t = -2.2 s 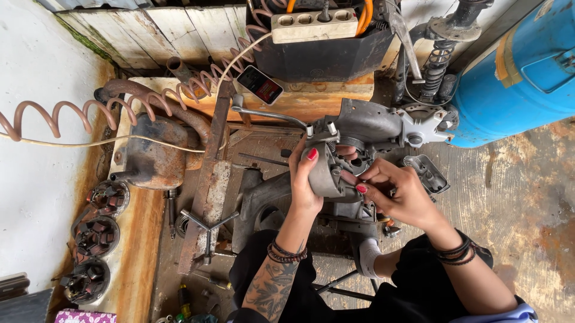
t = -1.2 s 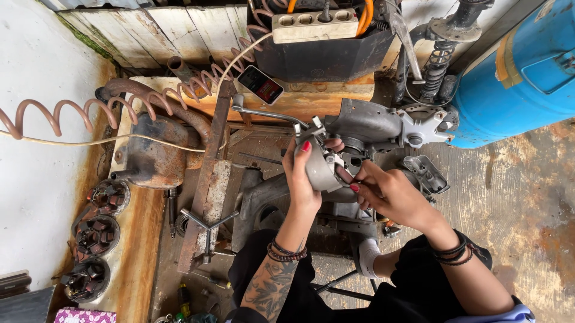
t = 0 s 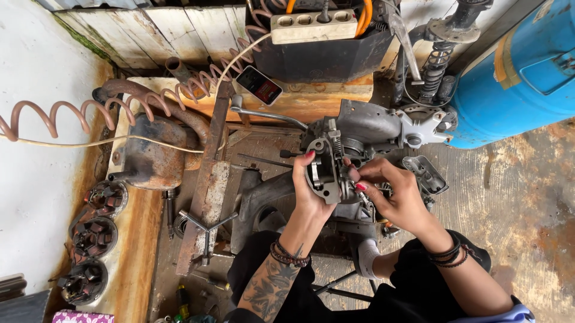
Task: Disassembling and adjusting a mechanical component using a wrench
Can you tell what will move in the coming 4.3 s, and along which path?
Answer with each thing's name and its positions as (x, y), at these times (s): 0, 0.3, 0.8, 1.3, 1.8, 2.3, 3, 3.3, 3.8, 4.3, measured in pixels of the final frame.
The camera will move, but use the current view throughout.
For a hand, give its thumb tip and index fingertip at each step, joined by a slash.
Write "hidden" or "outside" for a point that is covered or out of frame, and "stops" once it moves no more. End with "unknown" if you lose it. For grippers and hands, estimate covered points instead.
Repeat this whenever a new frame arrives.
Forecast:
grey metal carburetor-like component: (331, 170) (337, 171) (341, 174) (341, 176) (340, 176) (309, 161) (300, 161) stops
small folded piece of brown sandpaper: (353, 173) (353, 187) (356, 190) (366, 176) (367, 175) (375, 127) hidden hidden hidden hidden
left hand: (312, 151)/(339, 152) (319, 147)/(347, 145) (323, 142)/(352, 142) (318, 142)/(355, 146) (317, 142)/(355, 147) (283, 139)/(317, 133) (273, 140)/(308, 132) stops
right hand: (359, 181)/(358, 173) (363, 184)/(362, 178) (357, 197)/(368, 182) (360, 188)/(375, 174) (360, 187)/(376, 174) (387, 142)/(384, 132) (338, 148)/(337, 145) (340, 148)/(338, 145) (345, 147)/(343, 143) (350, 185)/(358, 178)

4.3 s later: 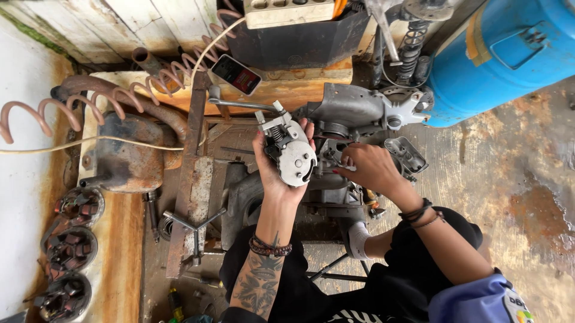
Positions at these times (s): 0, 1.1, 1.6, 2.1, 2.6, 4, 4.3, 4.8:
grey metal carburetor-like component: (289, 151) (319, 159) (336, 159) (341, 160) (342, 160) (339, 159) (336, 158) (351, 165)
steel combination wrench: (347, 167) (384, 133) (419, 163) (421, 163) (422, 167) (423, 153) (414, 133) (431, 148)
left hand: (261, 130)/(295, 119) (305, 138)/(325, 125) (348, 161)/(340, 140) (354, 163)/(344, 138) (354, 164)/(343, 140) (351, 164)/(340, 139) (348, 159)/(338, 133) (362, 178)/(361, 147)
right hand: (339, 171)/(346, 164) (380, 138)/(371, 131) (406, 167)/(399, 158) (402, 169)/(396, 159) (402, 173)/(397, 161) (441, 148)/(434, 145) (461, 100)/(434, 120) (491, 105)/(468, 129)

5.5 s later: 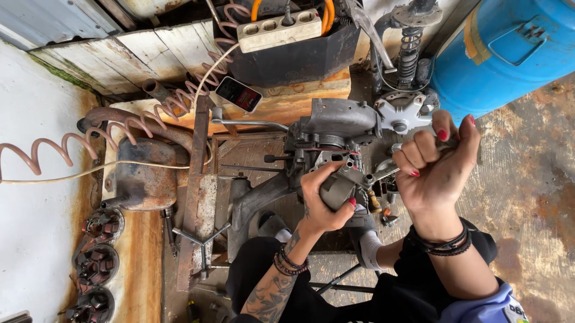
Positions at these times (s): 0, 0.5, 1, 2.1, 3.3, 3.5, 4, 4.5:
grey metal carburetor-like component: (344, 188) (352, 198) (342, 200) (324, 181) (326, 181) (327, 182) (326, 180) (336, 188)
steel combination wrench: (410, 163) (397, 174) (375, 160) (397, 157) (398, 159) (399, 162) (397, 156) (402, 155)
left hand: (352, 200)/(352, 172) (358, 213)/(367, 186) (343, 213)/(353, 181) (334, 188)/(325, 162) (336, 188)/(327, 162) (337, 189)/(328, 163) (334, 190)/(331, 160) (339, 198)/(344, 170)
right hand: (466, 119)/(441, 140) (421, 116)/(427, 133) (383, 119)/(373, 137) (449, 133)/(425, 149) (449, 136)/(426, 153) (452, 140)/(428, 159) (448, 125)/(422, 146) (441, 113)/(423, 144)

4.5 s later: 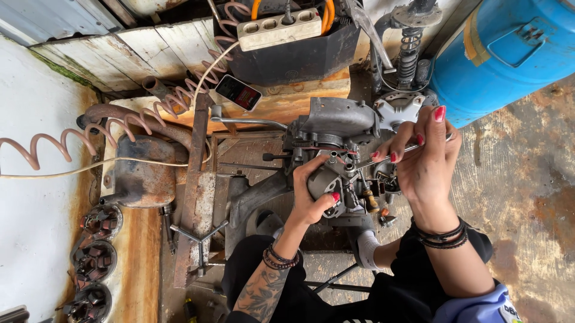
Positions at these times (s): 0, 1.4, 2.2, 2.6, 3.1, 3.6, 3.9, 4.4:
grey metal carburetor-like component: (333, 186) (346, 212) (325, 181) (318, 179) (316, 179) (351, 208) (339, 191) (355, 210)
steel combination wrench: (398, 153) (384, 172) (416, 163) (390, 179) (388, 176) (384, 175) (399, 161) (409, 156)
left hand: (336, 195)/(341, 168) (349, 225)/(365, 186) (335, 192)/(326, 161) (329, 185)/(318, 159) (326, 187)/(317, 160) (354, 225)/(367, 197) (347, 202)/(348, 172) (356, 223)/(368, 190)
right hand: (437, 111)/(419, 142) (405, 115)/(391, 136) (471, 144)/(452, 155) (431, 182)/(422, 184) (433, 166)/(416, 174) (381, 122)/(382, 140) (446, 117)/(428, 139) (428, 104)/(414, 130)

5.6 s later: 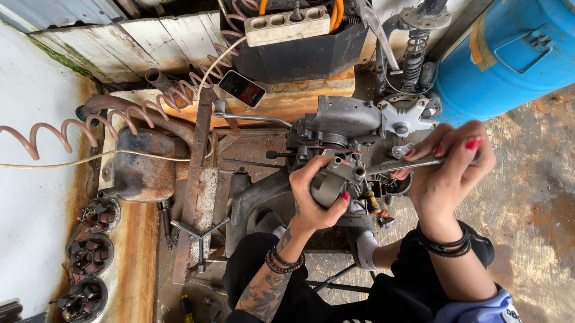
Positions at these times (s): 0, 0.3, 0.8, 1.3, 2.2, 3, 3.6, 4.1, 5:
grey metal carburetor-like component: (335, 183) (355, 203) (354, 212) (338, 211) (330, 176) (335, 180) (343, 186) (356, 210) (332, 177)
steel combination wrench: (415, 162) (403, 169) (388, 166) (365, 158) (416, 163) (407, 177) (409, 171) (392, 185) (419, 179)
left hand: (344, 194)/(343, 166) (359, 219)/(370, 192) (351, 216)/(369, 178) (338, 217)/(362, 179) (340, 186)/(333, 156) (345, 189)/(337, 159) (352, 195)/(350, 167) (352, 223)/(367, 196) (344, 185)/(337, 158)
right hand: (470, 138)/(446, 153) (427, 116)/(410, 139) (400, 114)/(389, 137) (376, 139)/(365, 138) (409, 166)/(389, 145) (391, 182)/(384, 168) (393, 181)/(403, 161) (384, 210)/(380, 184) (390, 175)/(426, 183)

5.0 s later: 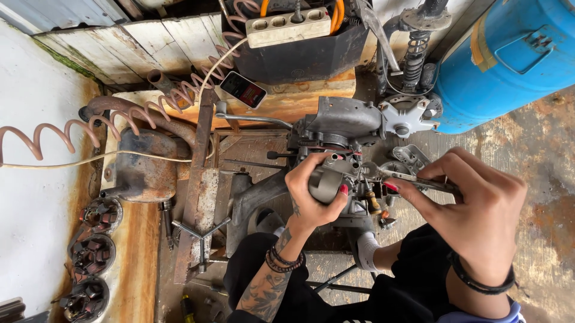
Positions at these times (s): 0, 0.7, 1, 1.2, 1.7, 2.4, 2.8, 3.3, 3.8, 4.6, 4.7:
grey metal carburetor-like component: (332, 179) (327, 176) (330, 179) (341, 194) (339, 193) (328, 170) (326, 171) (327, 173) (352, 213) (359, 195) (351, 187)
steel combination wrench: (418, 181) (390, 185) (402, 173) (393, 174) (405, 172) (390, 172) (381, 173) (386, 173) (387, 171) hidden hidden
left hand: (343, 187)/(337, 160) (339, 178)/(325, 155) (339, 191)/(339, 164) (339, 206)/(344, 168) (340, 202)/(344, 168) (339, 171)/(321, 149) (339, 172)/(318, 150) (339, 179)/(329, 157) (349, 228)/(370, 205) (372, 209)/(366, 197) (371, 198)/(366, 187)
right hand: (389, 177)/(425, 185) (370, 176)/(397, 190) (379, 176)/(397, 175) (387, 183)/(393, 178) (391, 177)/(402, 175) (377, 169)/(398, 174) (367, 170)/(387, 176) (370, 169)/(385, 169) (371, 146)/(370, 165) (357, 175)/(351, 159) (366, 186)/(357, 173)

